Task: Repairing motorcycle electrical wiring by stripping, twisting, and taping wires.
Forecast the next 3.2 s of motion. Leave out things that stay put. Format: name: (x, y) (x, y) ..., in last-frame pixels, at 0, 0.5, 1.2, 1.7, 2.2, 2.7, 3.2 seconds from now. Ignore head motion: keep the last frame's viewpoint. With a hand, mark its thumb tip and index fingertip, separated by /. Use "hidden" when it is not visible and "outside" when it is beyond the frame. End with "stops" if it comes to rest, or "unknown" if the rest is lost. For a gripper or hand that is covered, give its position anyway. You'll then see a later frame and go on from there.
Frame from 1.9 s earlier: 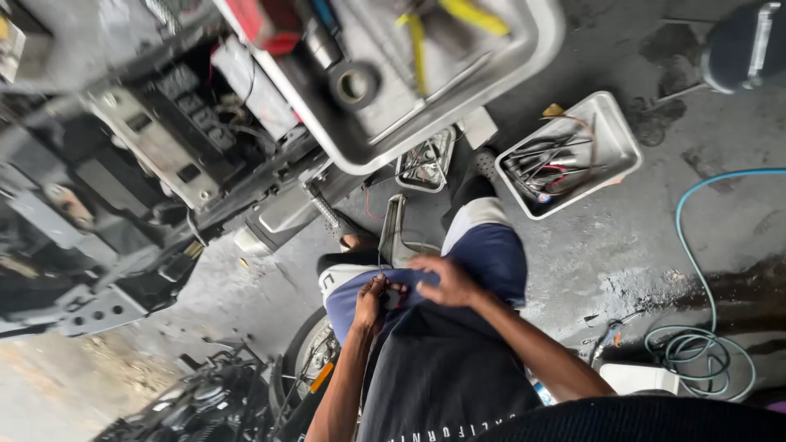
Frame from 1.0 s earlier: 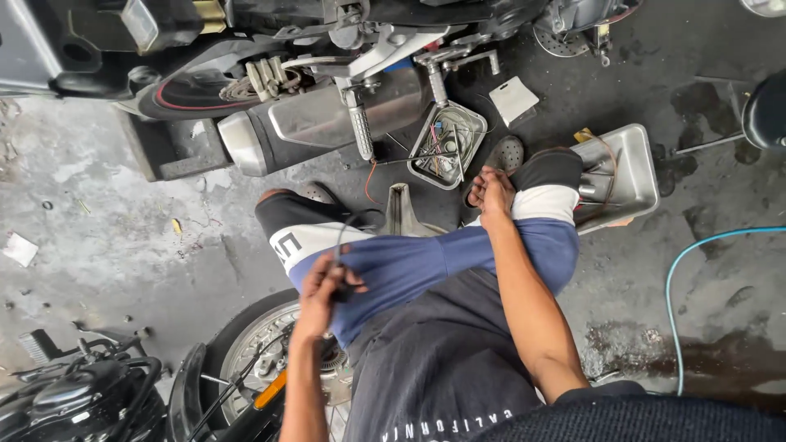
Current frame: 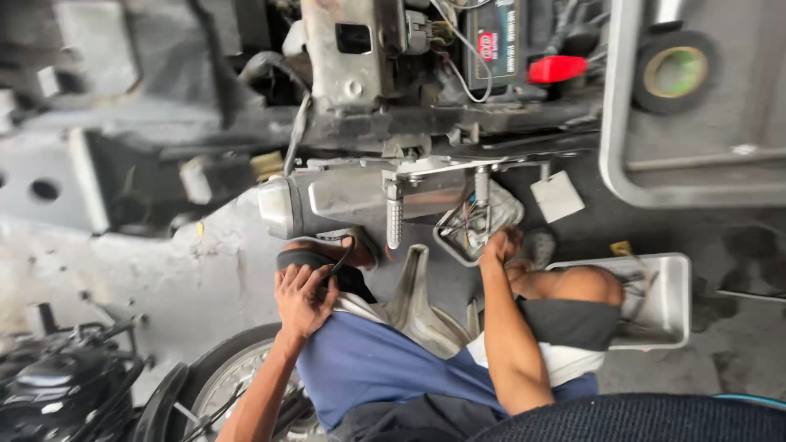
black switch with cable: (327, 280) (377, 318) (361, 440) (372, 432) (326, 397) (261, 364) (275, 369)
thin yellow-green wire: (486, 221) (504, 263) (390, 367) (413, 394) (372, 392) (360, 373) (377, 358)
left hand: (331, 278)/(331, 272) (401, 317)/(388, 321) (370, 414)/(380, 425) (369, 416)/(380, 426) (316, 393)/(333, 390) (238, 352)/(253, 349) (275, 358)/(282, 362)
right hand: (525, 239)/(522, 229) (525, 273)/(524, 257) (402, 357)/(398, 331) (432, 421)/(410, 388) (419, 429)/(423, 423) (448, 397)/(458, 407) (475, 365)/(482, 377)

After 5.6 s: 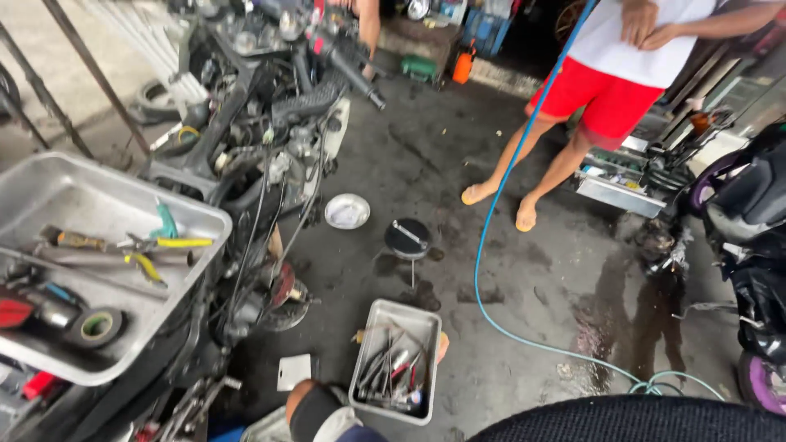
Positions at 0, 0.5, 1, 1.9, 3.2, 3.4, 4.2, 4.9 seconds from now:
yellow-handled wire stripper pliers: (150, 252) (150, 252) (150, 252) (136, 246) outside outside outside outside

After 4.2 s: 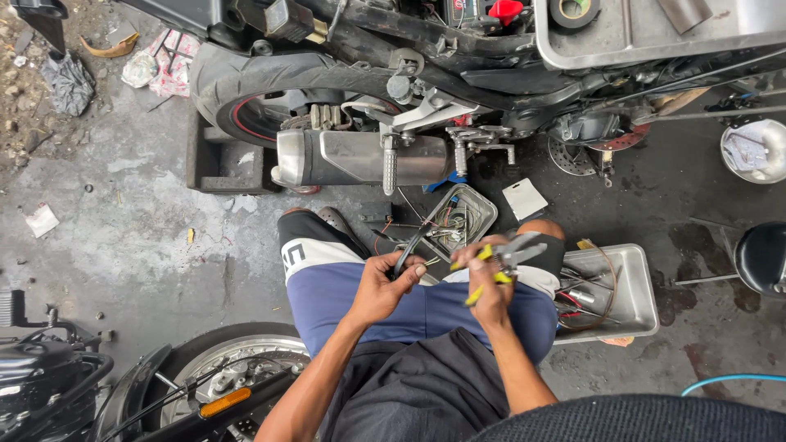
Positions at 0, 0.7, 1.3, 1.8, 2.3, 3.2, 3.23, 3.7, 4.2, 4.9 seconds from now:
black switch with cable: (404, 258) (389, 252) (392, 247) (398, 247) (417, 259) (391, 261) (391, 261) (397, 251) (397, 250) (362, 267)
thin yellow-green wire: (432, 239) (416, 202) (408, 198) (419, 203) (460, 238) (425, 210) (428, 210) (433, 208) (433, 202) (381, 234)
yellow-handled wire stripper pliers: (497, 263) (442, 278) (434, 296) (433, 286) (439, 290) (457, 283) (454, 285) (440, 278) (442, 280) (493, 264)
left hand: (425, 268)/(424, 271) (408, 259)/(408, 264) (409, 263)/(405, 272) (410, 263)/(405, 271) (432, 275)/(405, 289) (392, 255)/(404, 268) (393, 255)/(406, 268) (413, 260)/(415, 275) (415, 263)/(412, 284) (385, 266)/(390, 273)
right hand: (471, 262)/(485, 239) (428, 275)/(424, 273) (418, 291)/(415, 300) (420, 288)/(418, 297) (430, 280)/(423, 279) (440, 290)/(437, 264) (439, 290)/(435, 262) (443, 281)/(434, 258) (440, 283)/(431, 261) (491, 244)/(496, 244)

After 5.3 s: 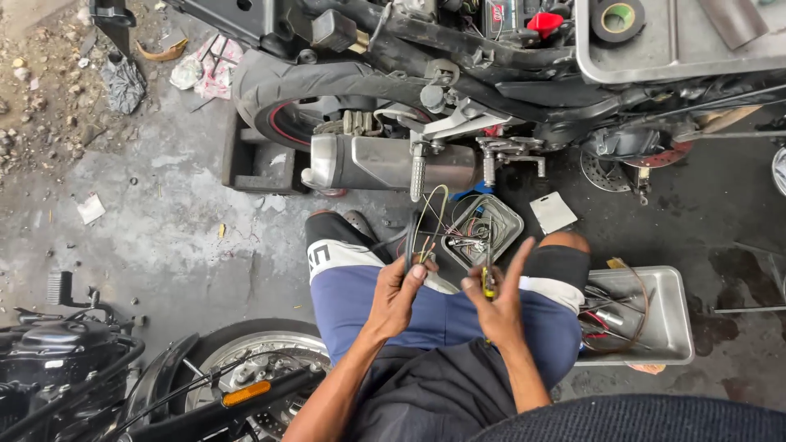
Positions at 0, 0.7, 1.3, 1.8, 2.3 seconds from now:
black switch with cable: (411, 249) (445, 274) (450, 330) (425, 333) (425, 333)
thin yellow-green wire: (434, 215) (438, 237) (434, 283) (377, 203) (429, 216)
yellow-handled wire stripper pliers: (488, 277) (488, 233) (441, 270) (446, 280) (475, 284)
left hand: (420, 266)/(433, 272) (459, 298)/(455, 299) (452, 348)/(448, 331) (408, 257)/(410, 252) (446, 279)/(440, 279)
right hand: (471, 281)/(513, 246) (461, 226)/(460, 215) (423, 279)/(421, 271) (422, 278)/(417, 269) (449, 269)/(452, 268)

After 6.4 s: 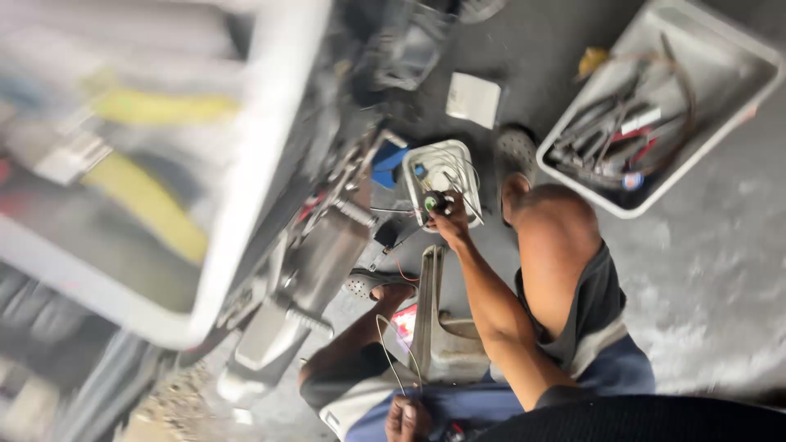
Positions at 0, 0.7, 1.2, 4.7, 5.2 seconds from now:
black switch with cable: (454, 432) (454, 432) (454, 432) outside outside
thin yellow-green wire: (395, 346) (332, 440) outside (390, 420) outside
black electrical tape roll with green core: (435, 203) (406, 410) outside outside outside
left hand: (410, 417)/(415, 421) outside/(382, 441) outside outside outside
right hand: (428, 209)/(439, 199) (413, 403)/(400, 402) outside/(391, 425) outside outside

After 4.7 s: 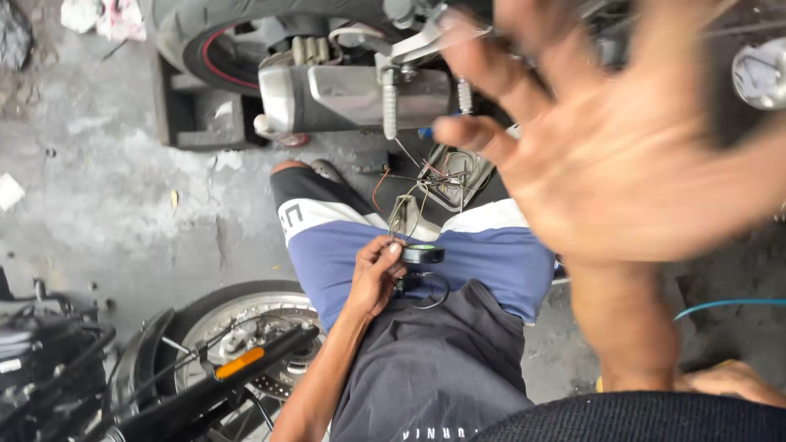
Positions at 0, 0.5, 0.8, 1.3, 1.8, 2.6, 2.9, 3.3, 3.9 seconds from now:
black switch with cable: (420, 289) (419, 279) (418, 272) (416, 261) (415, 274) (415, 274) (417, 272) (403, 265) (398, 265)
thin yellow-green wire: (405, 211) (357, 215) (357, 194) (372, 213) (393, 217) (398, 199) (370, 195) (421, 230) (382, 235)
black electrical tape roll with green core: (422, 254) (432, 250) (425, 245) (466, 241) (471, 219) (442, 234) (439, 236) (469, 243) (625, 226)
left hand: (398, 250)/(402, 249) (411, 239)/(411, 243) (402, 229)/(400, 234) (431, 244)/(415, 222) (416, 246)/(416, 213) (414, 235)/(411, 210) (417, 231)/(415, 212) (364, 212)/(370, 213) (388, 229)/(385, 236)
right hand: (732, 117)/(568, 27) (414, 244)/(409, 229) (412, 251)/(417, 252) (448, 230)/(447, 209) (449, 211)/(451, 206) (443, 215)/(444, 191) (423, 228)/(423, 222) (491, 209)/(488, 209) (656, 208)/(669, 207)

